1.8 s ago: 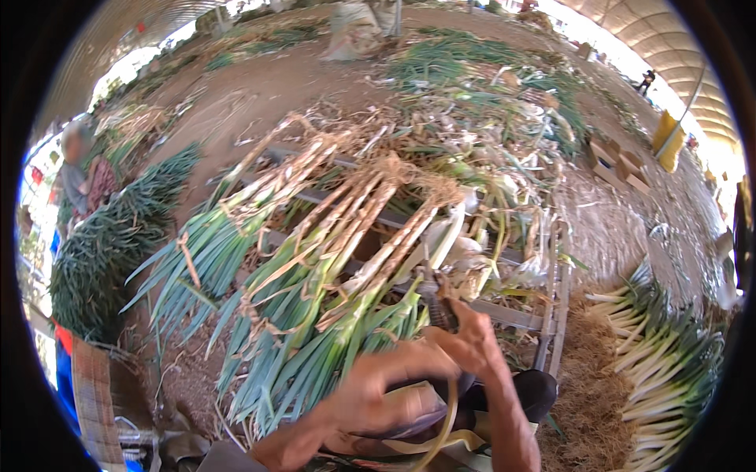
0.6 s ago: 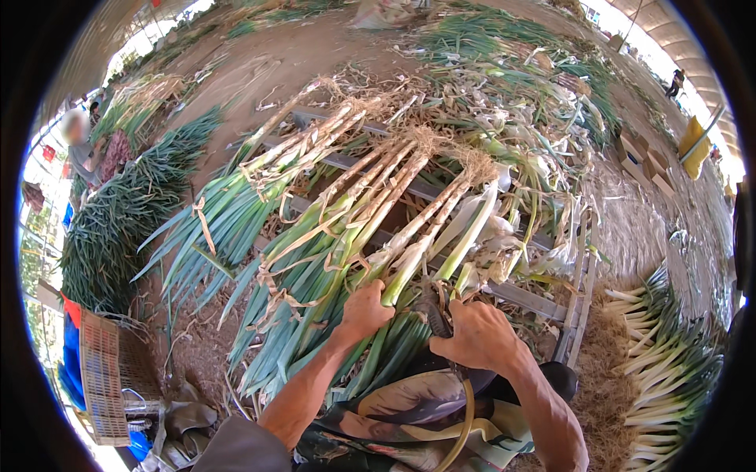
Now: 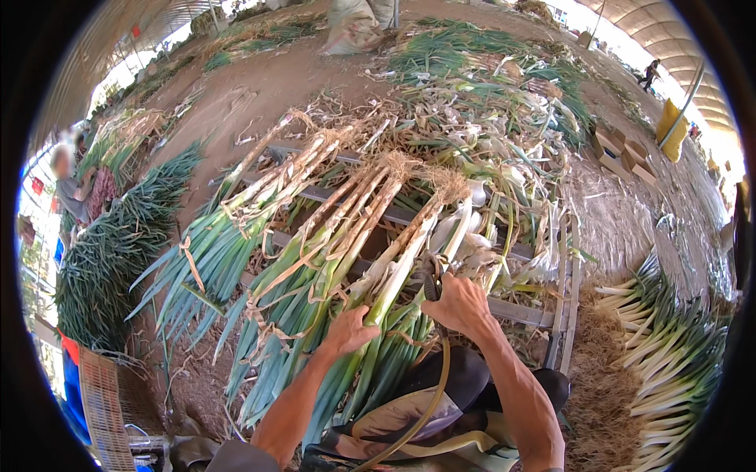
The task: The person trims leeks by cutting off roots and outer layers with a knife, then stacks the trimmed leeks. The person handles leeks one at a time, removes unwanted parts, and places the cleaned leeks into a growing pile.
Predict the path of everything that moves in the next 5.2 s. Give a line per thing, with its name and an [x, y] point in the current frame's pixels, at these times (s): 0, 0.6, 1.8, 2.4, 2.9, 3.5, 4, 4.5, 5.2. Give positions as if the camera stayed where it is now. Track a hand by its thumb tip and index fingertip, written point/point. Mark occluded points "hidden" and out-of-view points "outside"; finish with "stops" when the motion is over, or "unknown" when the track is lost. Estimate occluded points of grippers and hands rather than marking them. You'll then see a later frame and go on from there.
air gun with yellow hose: [432, 281] [431, 293] [394, 341] [393, 321] [389, 314] [391, 321] stops
bunch of peeled leeks: [380, 304] [376, 301] [367, 313] [376, 280] [383, 274] [383, 281] [383, 284] [378, 282] [381, 274]
left hand: [376, 328]/[365, 314] [381, 314]/[375, 299] [359, 325]/[342, 305] [339, 304]/[339, 286] [346, 301]/[343, 289] [353, 299]/[349, 284] [353, 315]/[352, 291] [348, 302]/[346, 286] [353, 305]/[350, 288]
right hand: [431, 305]/[449, 298] [434, 321]/[453, 312] [402, 371]/[424, 352] [397, 353]/[406, 343] [396, 348]/[405, 336] [388, 350]/[405, 340] [390, 349]/[407, 338] [388, 351]/[407, 340] [395, 350]/[405, 341]

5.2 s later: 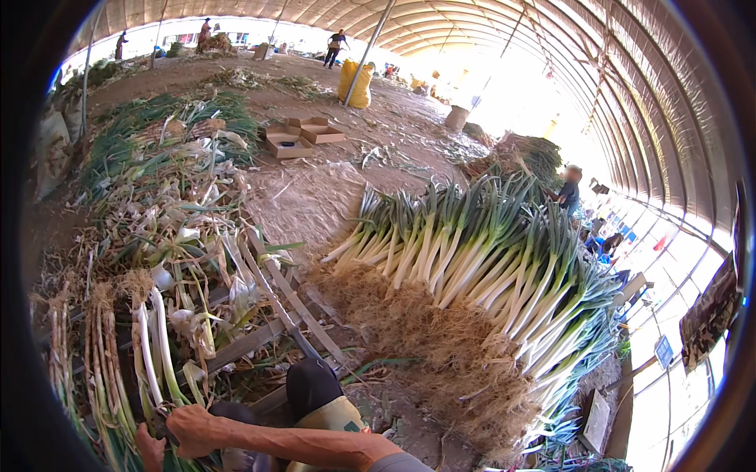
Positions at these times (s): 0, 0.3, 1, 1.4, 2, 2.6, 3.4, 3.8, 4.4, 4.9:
air gun with yellow hose: [167, 427] [163, 424] [182, 453] [176, 442] [152, 392] [150, 384] [160, 398] [176, 422] [172, 420] [166, 420]
bunch of peeled leeks: [154, 395] [152, 396] [155, 417] [157, 419] [151, 416] [149, 413] [138, 411] [144, 415] [139, 423] [139, 423]
strip of leek skin: hidden hidden hidden hidden hidden hidden hidden hidden [113, 363] [41, 221]
left hand: [162, 434]/[150, 423] [162, 429]/[148, 417] [167, 437]/[149, 427] [168, 435]/[152, 426] [168, 436]/[157, 429] [168, 437]/[156, 429] [156, 432]/[135, 416] [160, 431]/[139, 416] [120, 384]/[116, 385] [77, 327]/[72, 320]
right hand: [190, 443]/[190, 432] [190, 448]/[189, 436] [195, 468]/[203, 447] [193, 461]/[199, 438] [169, 412]/[178, 392] [164, 401]/[173, 383] [177, 416]/[180, 397] [196, 438]/[195, 414] [192, 435]/[193, 413] [186, 438]/[186, 417]

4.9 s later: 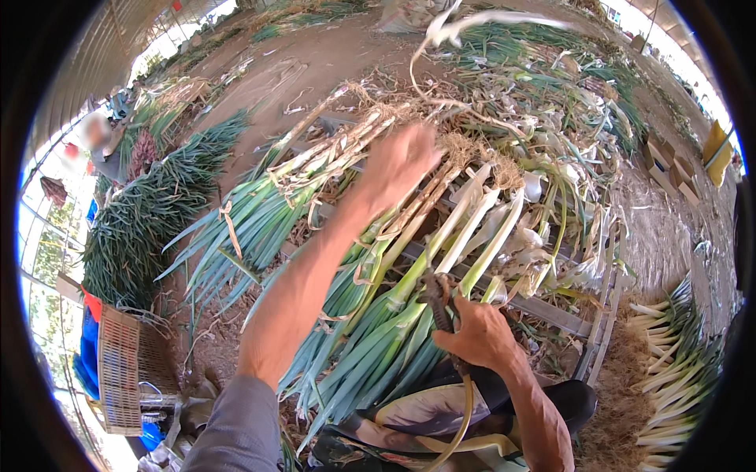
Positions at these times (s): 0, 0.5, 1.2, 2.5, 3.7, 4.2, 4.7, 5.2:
air gun with yellow hose: [438, 303] [402, 324] [423, 270] [439, 233] [391, 315] [400, 293] [418, 251] [427, 216]
single leek: [380, 269] [376, 261] [387, 257] [396, 253] hidden hidden hidden hidden
single leek: hidden hidden hidden hidden [367, 258] [374, 261] [383, 248] [387, 245]
left hand: [442, 155]/[424, 140] [376, 287]/[373, 267] [381, 280]/[375, 261] [394, 271]/[386, 267] [353, 267]/[349, 259] [354, 258]/[352, 254] [366, 264]/[369, 251] [379, 270]/[372, 258]
right hand: [439, 336]/[459, 320] [412, 353]/[430, 332] [429, 298]/[445, 282] [441, 260]/[456, 259] [397, 347]/[416, 325] [406, 322]/[424, 303] [422, 277]/[439, 264] [429, 239]/[444, 234]

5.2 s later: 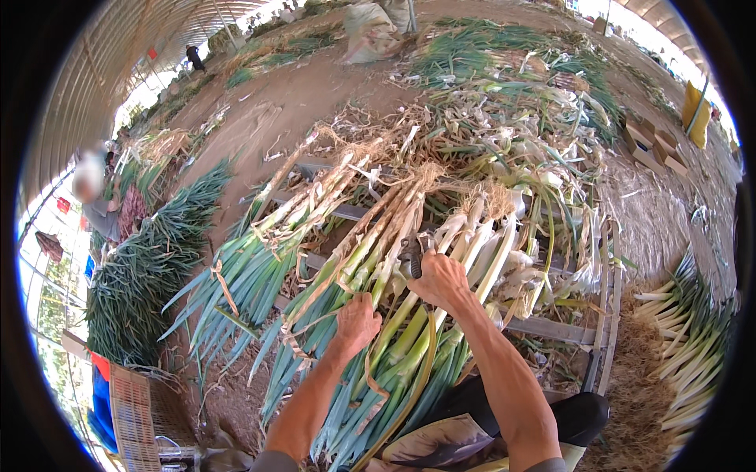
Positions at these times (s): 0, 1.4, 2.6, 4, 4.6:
air gun with yellow hose: [413, 256] [424, 332] [516, 335] hidden hidden
bunch of peeled leeks: [423, 316] [423, 316] [423, 316] [450, 308] [461, 310]
left hand: [374, 312]/[366, 301] [372, 307]/[366, 295] [383, 311]/[373, 291] [423, 330]/[424, 304] [423, 335]/[429, 313]
right hand: [419, 278]/[433, 271] [431, 361]/[449, 334] [513, 365]/[538, 326] [479, 299]/[476, 298] [476, 290]/[472, 290]

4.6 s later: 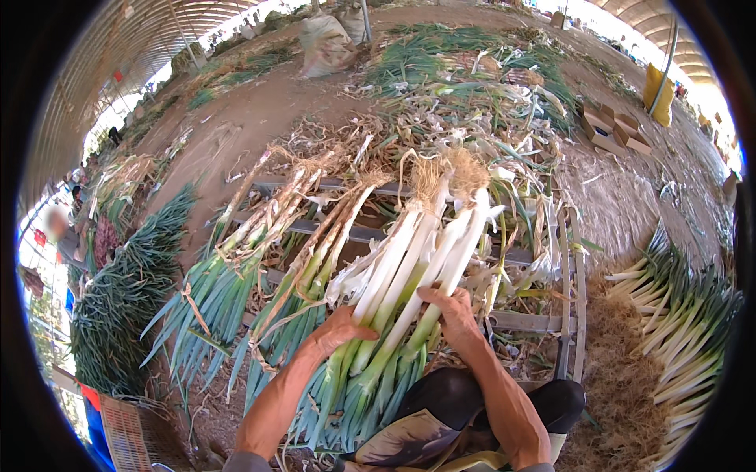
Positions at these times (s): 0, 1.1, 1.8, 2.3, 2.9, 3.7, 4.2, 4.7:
bunch of peeled leeks: [396, 309] [403, 315] [381, 326] [345, 336] [307, 334] [316, 351] [353, 361] [364, 357]
handful of leek outer layers: [354, 277] [362, 278] [375, 277] [433, 256] [449, 246] [465, 278] hidden hidden
left hand: [379, 338]/[384, 316] [412, 340]/[402, 302] [432, 333]/[399, 283] [404, 327]/[390, 278] [363, 334]/[358, 298] [372, 354]/[367, 312] [389, 366]/[377, 320] [387, 369]/[383, 332]
right hand: [425, 290]/[422, 289] [411, 296]/[423, 274] [416, 308]/[422, 290] [392, 336]/[390, 318] [479, 293]/[469, 283] [521, 308]/[512, 291] [438, 272]/[474, 221] [473, 235]/[479, 217]

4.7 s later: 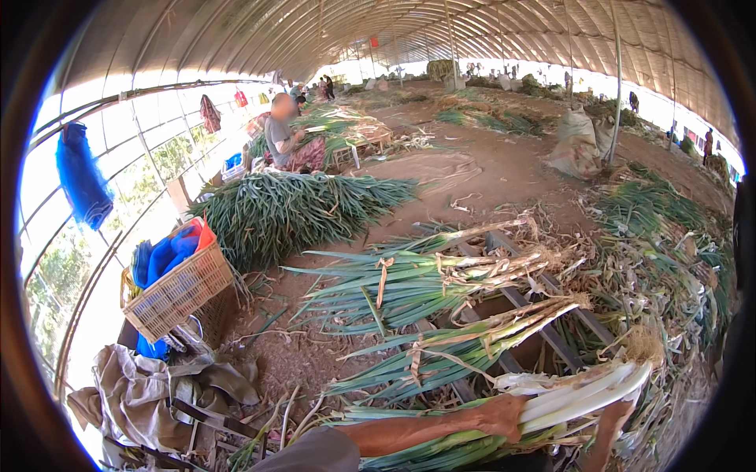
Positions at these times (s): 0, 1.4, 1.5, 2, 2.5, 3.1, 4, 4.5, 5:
bunch of peeled leeks: [522, 417] [495, 420] [495, 422] [497, 439] [498, 437] [488, 434] [452, 406] [448, 423] [455, 396]
handful of leek outer layers: hidden [615, 444] [594, 451] [559, 465] [546, 466] [619, 429] [562, 436] [689, 385] [590, 418]
left hand: [511, 436]/[525, 411] [481, 445]/[516, 415] [481, 450]/[521, 421] [482, 466]/[524, 448] [467, 469]/[520, 450] [466, 459]/[491, 438] [431, 429]/[455, 415] [428, 445]/[447, 428] [443, 421]/[456, 401]
right hand: [618, 386]/[627, 377] [556, 387]/[564, 372] [551, 388]/[559, 374] [542, 391]/[550, 379] [563, 386]/[571, 376] [651, 381]/[662, 370] [580, 417]/[623, 379] unknown

